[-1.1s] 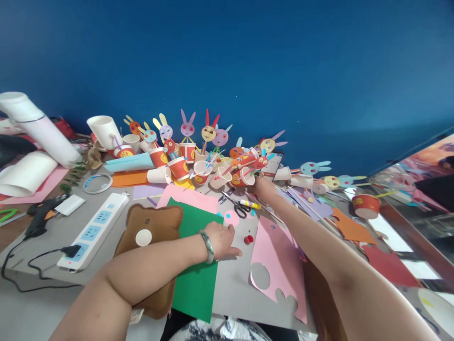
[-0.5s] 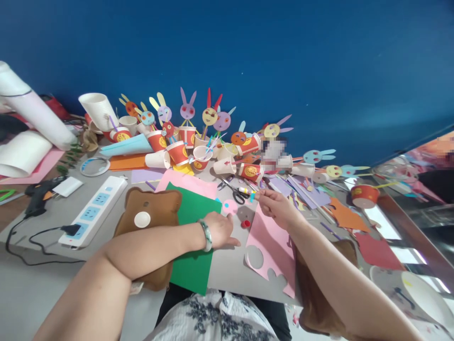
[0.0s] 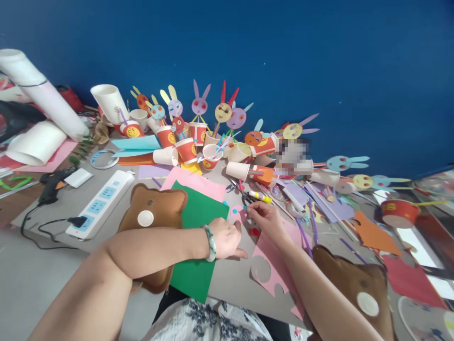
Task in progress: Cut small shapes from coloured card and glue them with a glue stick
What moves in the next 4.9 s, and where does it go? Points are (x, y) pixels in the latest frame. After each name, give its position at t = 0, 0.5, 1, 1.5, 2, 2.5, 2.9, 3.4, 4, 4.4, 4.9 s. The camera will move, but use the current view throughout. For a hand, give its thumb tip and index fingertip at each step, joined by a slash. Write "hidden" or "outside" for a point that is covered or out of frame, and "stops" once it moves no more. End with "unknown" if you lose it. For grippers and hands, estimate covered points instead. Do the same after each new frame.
small blue paper circle: (253, 208) (244, 212) hidden hidden hidden hidden hidden (241, 215) stops
right hand: (247, 207)/(249, 212) (246, 212)/(246, 214) (249, 218)/(245, 219) (249, 217)/(245, 220) (248, 217)/(245, 222) (247, 218)/(245, 223) (247, 218)/(245, 224) (246, 219)/(243, 221) (250, 223)/(243, 217) (245, 231)/(239, 218) (247, 232)/(240, 213)

